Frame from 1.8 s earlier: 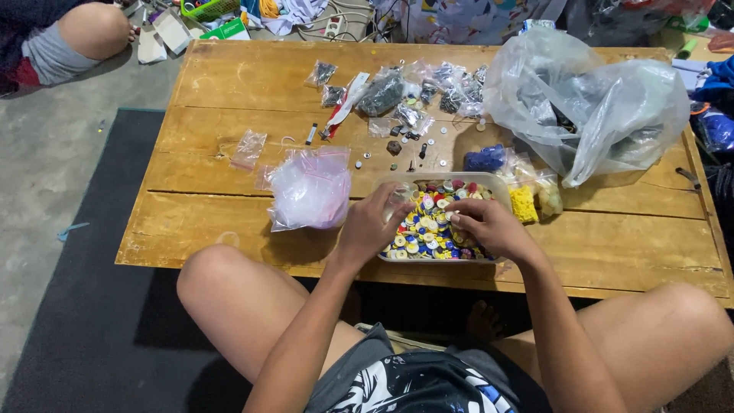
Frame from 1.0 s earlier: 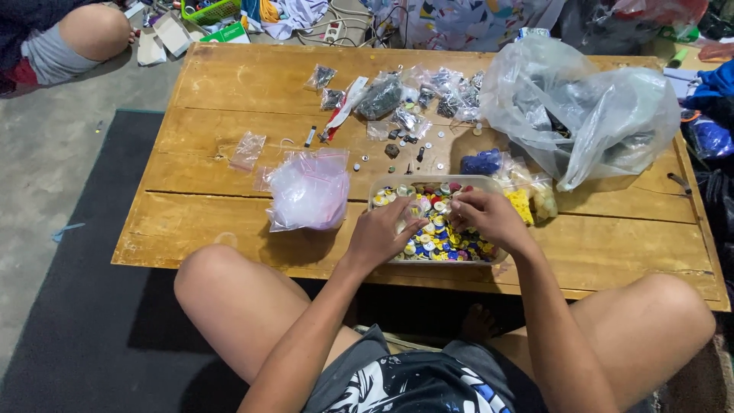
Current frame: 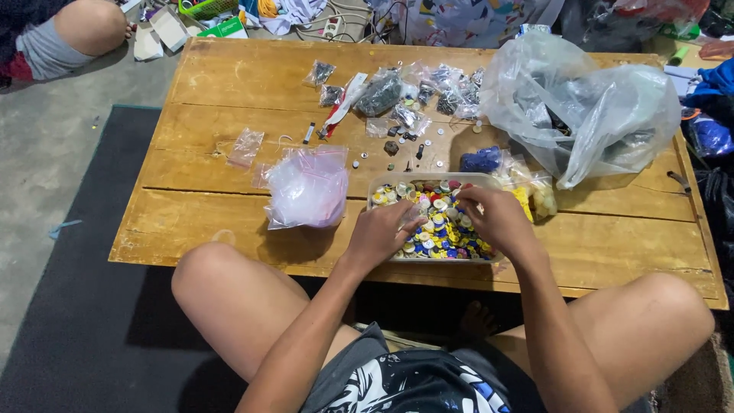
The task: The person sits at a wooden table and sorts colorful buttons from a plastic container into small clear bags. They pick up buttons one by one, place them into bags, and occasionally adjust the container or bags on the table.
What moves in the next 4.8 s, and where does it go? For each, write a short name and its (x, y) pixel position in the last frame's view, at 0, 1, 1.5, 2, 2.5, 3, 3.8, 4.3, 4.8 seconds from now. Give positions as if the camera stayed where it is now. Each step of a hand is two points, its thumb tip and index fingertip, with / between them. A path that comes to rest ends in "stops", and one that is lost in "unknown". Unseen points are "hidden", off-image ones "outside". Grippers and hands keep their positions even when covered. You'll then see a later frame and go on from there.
left hand: (421, 222)/(413, 212) (431, 239)/(420, 216) (431, 219)/(421, 203) (421, 214)/(413, 197) (424, 234)/(425, 215) (417, 220)/(414, 220) (425, 222)/(420, 216) (430, 236)/(424, 219) (424, 222)/(422, 213)
right hand: (464, 205)/(454, 196) (435, 221)/(422, 211) (462, 196)/(455, 186) (454, 218)/(449, 213) (432, 218)/(426, 209) (445, 210)/(436, 201) (448, 218)/(437, 214) (450, 208)/(443, 194) (441, 210)/(435, 200)

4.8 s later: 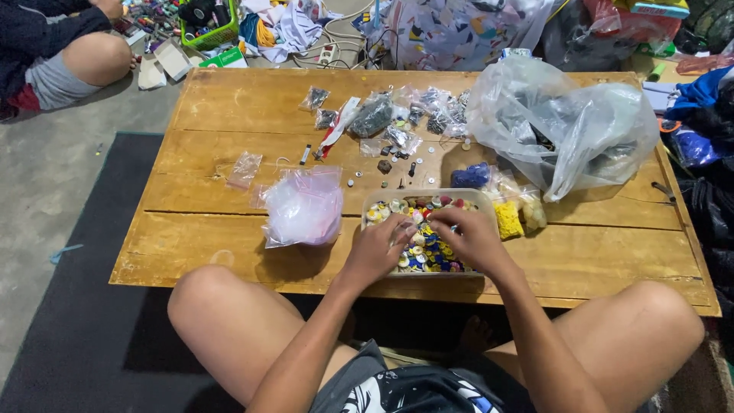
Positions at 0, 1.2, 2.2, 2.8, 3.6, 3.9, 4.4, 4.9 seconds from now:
small clear bag of pale buttons: (404, 232) (389, 214) (393, 217) (413, 223) (410, 222) (412, 222) (413, 224) (417, 231)
left hand: (415, 236)/(413, 227) (406, 211)/(399, 210) (410, 212)/(402, 211) (417, 237)/(415, 212) (421, 232)/(410, 215) (417, 234)/(413, 214) (411, 241)/(417, 200) (421, 249)/(427, 225)
right hand: (431, 224)/(425, 215) (416, 234)/(411, 229) (425, 232)/(418, 220) (423, 221)/(415, 211) (426, 212)/(419, 202) (423, 213)/(418, 204) (426, 234)/(420, 221) (433, 223)/(428, 221)

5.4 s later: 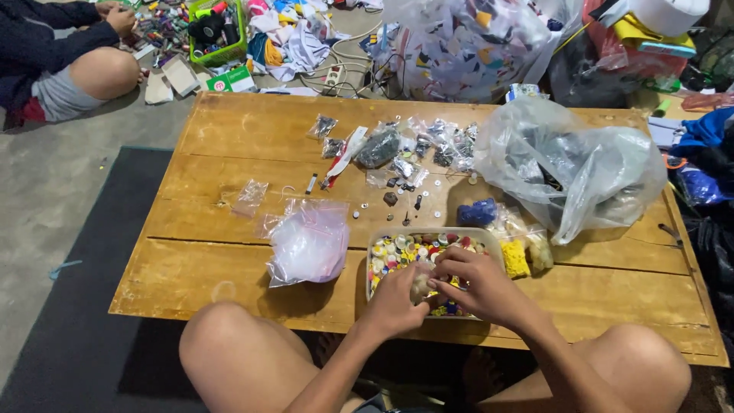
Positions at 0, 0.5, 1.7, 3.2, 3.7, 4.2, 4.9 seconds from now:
small clear bag of pale buttons: (422, 282) (420, 284) (427, 280) (434, 273) (420, 284) (424, 284) (409, 275)
left hand: (422, 306)/(430, 279) (421, 301)/(424, 282) (444, 298)/(431, 277) (436, 288)/(437, 281) (429, 297)/(430, 281) (446, 295)/(437, 276) (433, 278)/(421, 260)
right hand: (434, 281)/(431, 281) (424, 289)/(425, 291) (449, 280)/(437, 276) (449, 282)/(445, 276) (442, 294)/(431, 287) (439, 289)/(444, 287) (405, 306)/(399, 270)

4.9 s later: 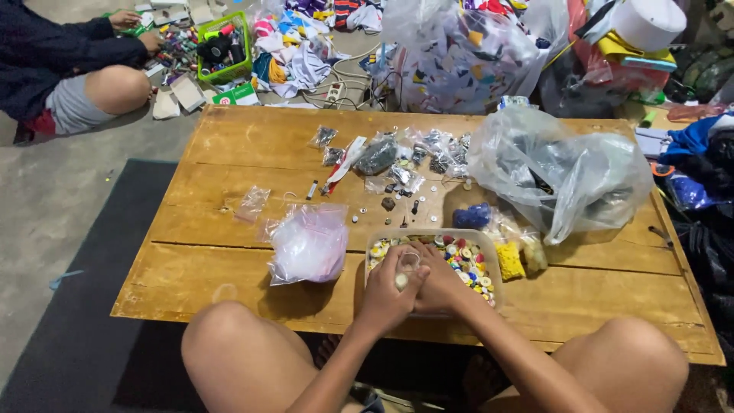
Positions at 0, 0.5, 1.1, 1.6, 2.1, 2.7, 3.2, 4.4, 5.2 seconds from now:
small clear bag of pale buttons: (406, 268) (426, 257) (407, 251) (394, 243) (381, 238) (385, 244) (392, 247) (396, 248) (388, 248)
left hand: (429, 270)/(417, 254) (453, 254)/(434, 245) (432, 250)/(417, 243) (419, 238)/(398, 233) (402, 228)/(385, 220) (406, 235)/(389, 222) (415, 241)/(395, 228) (416, 241)/(403, 240) (406, 238)/(393, 238)
right hand: (403, 304)/(397, 269) (417, 281)/(409, 267) (437, 263)/(427, 262) (408, 269)/(408, 266) (384, 270)/(383, 261) (404, 272)/(405, 267) (433, 262)/(428, 261) (407, 259)/(403, 247) (418, 262)/(408, 253)

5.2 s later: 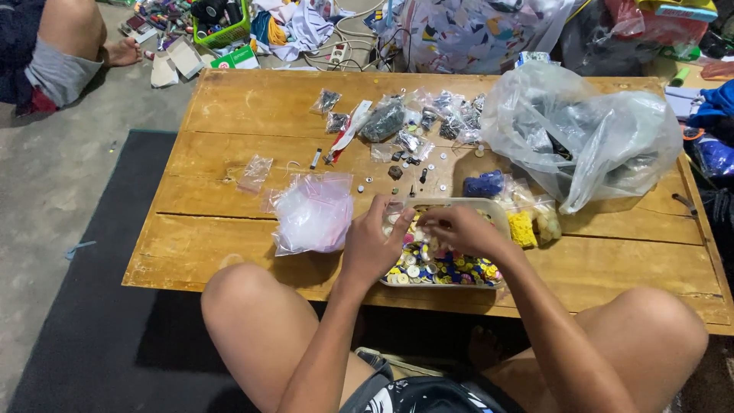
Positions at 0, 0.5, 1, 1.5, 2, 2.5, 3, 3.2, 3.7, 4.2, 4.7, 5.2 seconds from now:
small clear bag of pale buttons: (395, 219) (396, 222) (401, 226) (423, 234) (429, 230) (428, 232) (427, 236) (425, 237) (425, 232) (419, 224) (416, 223) (426, 233)
left hand: (413, 209)/(400, 209) (416, 213)/(401, 213) (420, 221)/(404, 216) (433, 249)/(417, 234) (434, 245)/(423, 229) (432, 251)/(423, 230) (430, 244)/(422, 246) (433, 249)/(426, 248) (437, 250)/(429, 230) (421, 248)/(423, 206) (415, 237)/(425, 211) (424, 240)/(432, 221)
right hand: (427, 233)/(416, 224) (456, 220)/(431, 215) (445, 227)/(436, 218) (436, 229)/(427, 220) (443, 222)/(432, 208) (440, 222)/(431, 214) (456, 236)/(448, 214) (452, 225)/(439, 206) (430, 227)/(421, 219) (430, 227)/(425, 224) (433, 227)/(421, 215) (440, 234)/(429, 220)

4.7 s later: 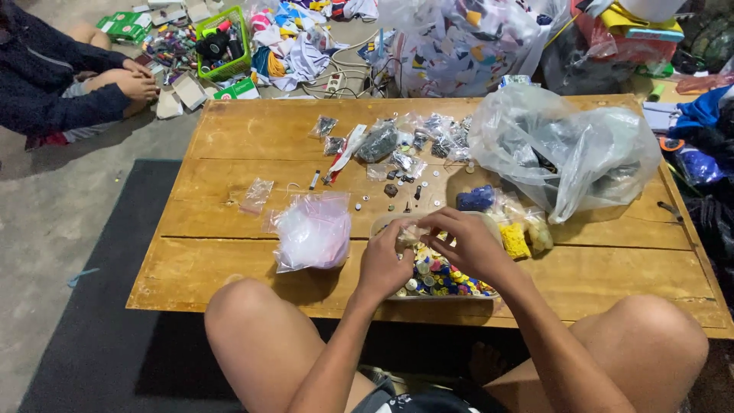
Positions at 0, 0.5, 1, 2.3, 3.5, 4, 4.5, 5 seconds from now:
small clear bag of pale buttons: (409, 235) (420, 245) (417, 243) (403, 238) (425, 250) stops
left hand: (410, 249)/(418, 223) (419, 252)/(425, 234) (416, 254)/(426, 238) (422, 243)/(413, 230) (427, 269)/(430, 240) (424, 272)/(432, 243) (445, 264)/(438, 240) (433, 263)/(438, 235)
right hand: (426, 239)/(415, 228) (433, 246)/(423, 233) (443, 244)/(427, 224) (428, 251)/(428, 244) (432, 256)/(424, 249) (435, 249)/(431, 247) (445, 240)/(436, 235) (440, 250)/(435, 240)

